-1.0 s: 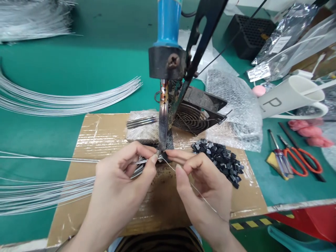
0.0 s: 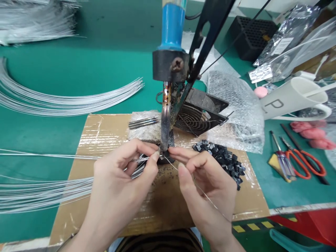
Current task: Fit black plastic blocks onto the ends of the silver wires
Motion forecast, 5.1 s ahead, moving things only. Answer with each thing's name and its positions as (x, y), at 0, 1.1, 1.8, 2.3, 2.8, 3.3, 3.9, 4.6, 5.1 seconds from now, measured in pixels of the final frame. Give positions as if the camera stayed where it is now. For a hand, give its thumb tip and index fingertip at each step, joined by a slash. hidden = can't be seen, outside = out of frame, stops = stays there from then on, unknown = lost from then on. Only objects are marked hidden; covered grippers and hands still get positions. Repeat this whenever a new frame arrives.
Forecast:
thin solder wire: (198, 187) (196, 190) (196, 191) (196, 191) (196, 192) (195, 193) stops
silver wire pair with black block: (59, 155) (54, 156) (51, 155) (50, 156) stops
right hand: (178, 168)/(183, 179) (175, 168)/(180, 178) (175, 167)/(178, 178) (174, 167)/(178, 177) (173, 169)/(178, 178) (174, 169)/(176, 178) (172, 172)/(174, 178) (171, 172)/(172, 175) (171, 171)/(172, 176)

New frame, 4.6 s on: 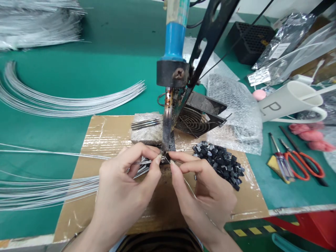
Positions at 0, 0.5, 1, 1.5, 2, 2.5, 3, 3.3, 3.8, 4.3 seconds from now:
thin solder wire: (192, 191) (193, 191) (192, 192) (215, 200) (253, 186) (252, 188) (251, 188) (251, 189) (249, 187) (250, 193)
silver wire pair with black block: (60, 153) (60, 153) (59, 153) (48, 180) (43, 186) (16, 172) (18, 173) (18, 173) (27, 192) hidden
left hand: (157, 159)/(160, 164) (157, 159)/(160, 165) (157, 160)/(159, 167) (143, 170)/(149, 170) (138, 166)/(141, 165) (133, 168)/(129, 179) (140, 167)/(136, 177) (139, 167)/(137, 177) (135, 172)/(142, 169) (117, 107)/(114, 105)
right hand: (172, 171)/(174, 174) (172, 170)/(174, 174) (173, 170)/(174, 173) (229, 161)/(219, 165) (270, 177)/(230, 167) (261, 177)/(230, 172) (260, 178)/(229, 171) (258, 177)/(229, 171) stops

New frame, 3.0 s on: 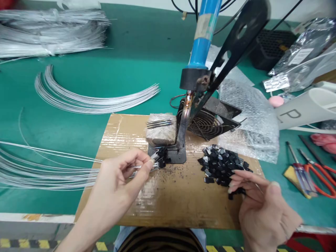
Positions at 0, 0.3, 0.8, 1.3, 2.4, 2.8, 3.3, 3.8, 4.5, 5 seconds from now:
thin solder wire: (265, 195) (265, 196) (263, 194) (264, 200) (260, 214) (203, 222) (203, 212) (200, 203) (207, 200) (204, 197)
silver wire pair with black block: (63, 154) (63, 154) (65, 171) hidden hidden hidden hidden hidden hidden hidden
silver wire pair: hidden hidden hidden (74, 110) (29, 123) (73, 141) (74, 155) (66, 161) (86, 163) (85, 165)
left hand: (154, 162)/(149, 171) (154, 162)/(151, 171) (148, 167)/(155, 164) (134, 106)/(131, 104) (121, 138)/(112, 146) (142, 193)/(132, 201) (150, 192)/(145, 196) (167, 187)/(164, 197) (168, 179)/(163, 190) (168, 181)/(166, 189)
right hand: (275, 185)/(241, 176) (274, 185)/(241, 176) (274, 186)/(240, 177) (271, 186)/(240, 178) (257, 190)/(233, 187) (168, 206)/(170, 215) (174, 198)/(177, 216) (181, 186)/(174, 195) (183, 179)/(172, 177) (177, 182)/(173, 184)

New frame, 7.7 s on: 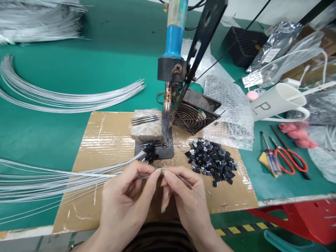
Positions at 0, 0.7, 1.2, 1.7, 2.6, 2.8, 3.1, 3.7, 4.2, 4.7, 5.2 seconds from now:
thin solder wire: (189, 184) (191, 182) (190, 188) (193, 190) (222, 199) (220, 199) (224, 192) (203, 185) (202, 185) (194, 182) (193, 179)
silver wire pair: (61, 171) (61, 170) (65, 172) (66, 172) (76, 171) (74, 171) (73, 170) (77, 165) (77, 164) (75, 159) (77, 153)
small black plastic block: hidden hidden hidden hidden (196, 170) (195, 171) (193, 170) (168, 173) (167, 173) (167, 163) (166, 153)
left hand: (156, 174)/(156, 180) (156, 176)/(155, 181) (158, 175)/(157, 179) (158, 177)/(157, 182) (156, 175)/(152, 175) (156, 174)/(154, 175) (157, 174)/(152, 176) (163, 175)/(161, 182) (161, 174)/(159, 182) (160, 163)/(158, 170) (159, 154)/(159, 160)
right hand: (166, 174)/(162, 175) (168, 173)/(164, 177) (169, 173)/(163, 178) (176, 171)/(163, 177) (198, 175)/(196, 170) (195, 174)/(193, 172) (192, 171)/(194, 169) (171, 169)/(169, 170) (170, 170)/(167, 169) (189, 167)/(181, 156) (178, 163)/(180, 172)

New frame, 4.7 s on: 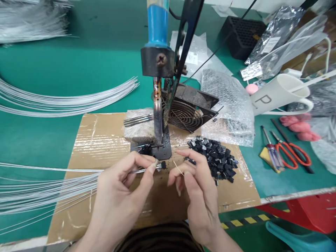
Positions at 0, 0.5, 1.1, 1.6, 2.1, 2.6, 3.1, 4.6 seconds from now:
thin solder wire: (192, 185) (190, 183) (190, 177) (191, 177) (191, 178) (191, 179) (191, 180) (190, 184)
silver wire pair: (59, 169) (60, 162) (62, 157) (61, 156) (58, 156) (58, 156) (56, 156) (54, 157)
small black plastic block: (163, 165) (162, 155) (160, 150) stops
left hand: (155, 166)/(154, 173) (155, 156)/(154, 163) (153, 152)/(152, 156) (153, 152)/(151, 157) (152, 151)/(152, 156) (151, 152)/(151, 156) (151, 153)/(151, 157) (152, 153)/(152, 159)
right hand: (187, 169)/(177, 158) (175, 165)/(177, 175) (169, 161)/(175, 169) (169, 159)/(176, 169) (170, 161)/(176, 171) (169, 161)/(174, 169) (169, 161)/(174, 170) (169, 161)/(171, 170)

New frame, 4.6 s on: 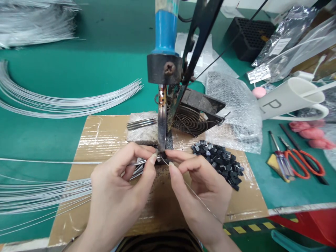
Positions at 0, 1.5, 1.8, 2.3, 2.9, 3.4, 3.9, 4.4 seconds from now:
thin solder wire: (194, 194) (193, 197) (192, 198) stops
right hand: (172, 167)/(174, 178) (169, 170)/(171, 176) (168, 172)/(171, 178) (168, 173)/(169, 177) (168, 171)/(168, 176) stops

